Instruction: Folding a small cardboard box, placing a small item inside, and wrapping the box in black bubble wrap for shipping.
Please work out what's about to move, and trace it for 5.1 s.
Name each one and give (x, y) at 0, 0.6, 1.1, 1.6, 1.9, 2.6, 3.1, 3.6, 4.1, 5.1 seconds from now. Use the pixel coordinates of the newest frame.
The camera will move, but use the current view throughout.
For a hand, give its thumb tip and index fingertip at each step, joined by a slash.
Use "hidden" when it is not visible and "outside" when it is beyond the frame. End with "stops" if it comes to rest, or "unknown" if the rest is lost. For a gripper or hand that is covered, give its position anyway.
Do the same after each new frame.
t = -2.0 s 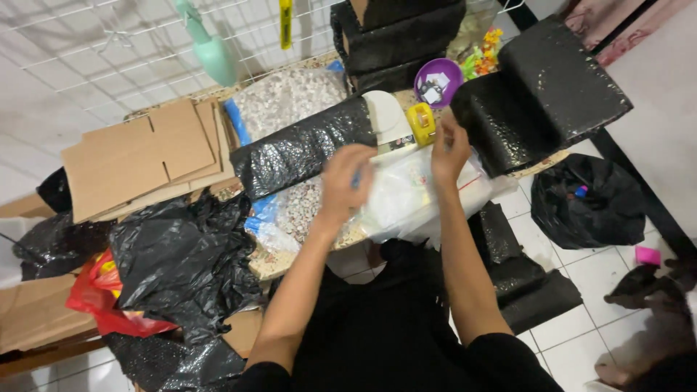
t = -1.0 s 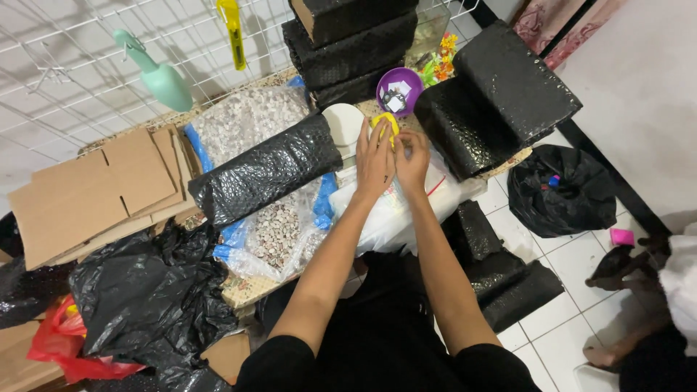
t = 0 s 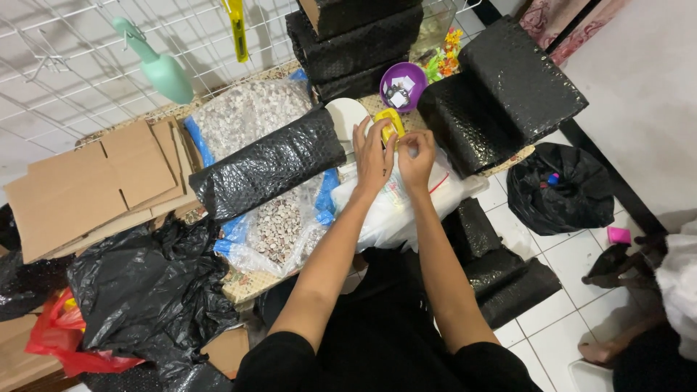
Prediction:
strip of clear tape: hidden hidden hidden hidden hidden (408, 151) (394, 146) (312, 168) hidden hidden
left hand: (397, 134)/(390, 121) (398, 125)/(390, 109) (397, 126)/(396, 113) (397, 126)/(395, 115) (396, 127)/(395, 115) (388, 128)/(397, 114) (394, 150)/(393, 147) (302, 170)/(313, 164) (233, 198)/(211, 177) (259, 174)/(248, 153)
right hand: (402, 140)/(402, 139) (403, 142)/(404, 134) (405, 144)/(416, 131) (409, 145)/(419, 132) (406, 146)/(418, 131) (415, 143)/(432, 129) (399, 149)/(406, 134) (313, 169)/(315, 159) (288, 146)/(289, 146) (291, 148)/(324, 108)

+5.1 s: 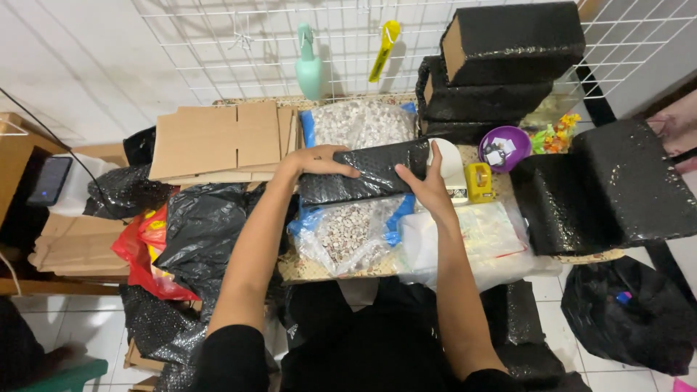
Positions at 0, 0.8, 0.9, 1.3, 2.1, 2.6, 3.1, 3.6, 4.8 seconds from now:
box wrapped in black bubble wrap: (365, 172) (370, 187) (371, 188) (364, 146) (362, 160) (362, 164) stops
strip of clear tape: hidden (381, 199) (382, 206) hidden hidden (372, 175) (366, 176) stops
left hand: (359, 175)/(350, 154) (365, 187)/(356, 164) (366, 200)/(357, 166) (346, 187)/(350, 133) (364, 183)/(363, 166) (369, 181)/(368, 177) (369, 180)/(363, 173) (362, 176)/(362, 178) (352, 178)/(360, 172)
right hand: (396, 162)/(434, 139) (397, 198)/(436, 152) (396, 208)/(441, 152) (417, 165)/(467, 133) (386, 171)/(392, 153) (379, 171)/(379, 172) (371, 170)/(372, 174) (371, 175)/(370, 177) (371, 183)/(374, 184)

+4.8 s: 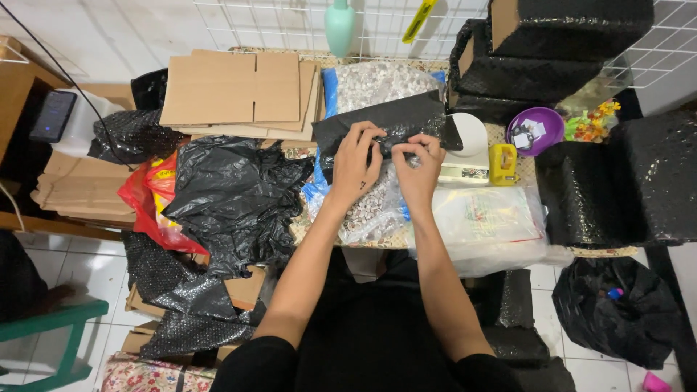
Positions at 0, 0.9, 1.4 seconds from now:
left hand: (375, 143)/(384, 137) (387, 141)/(385, 143) (366, 167)/(361, 140)
right hand: (393, 151)/(396, 152) (393, 150)/(410, 148) (444, 164)/(449, 132)

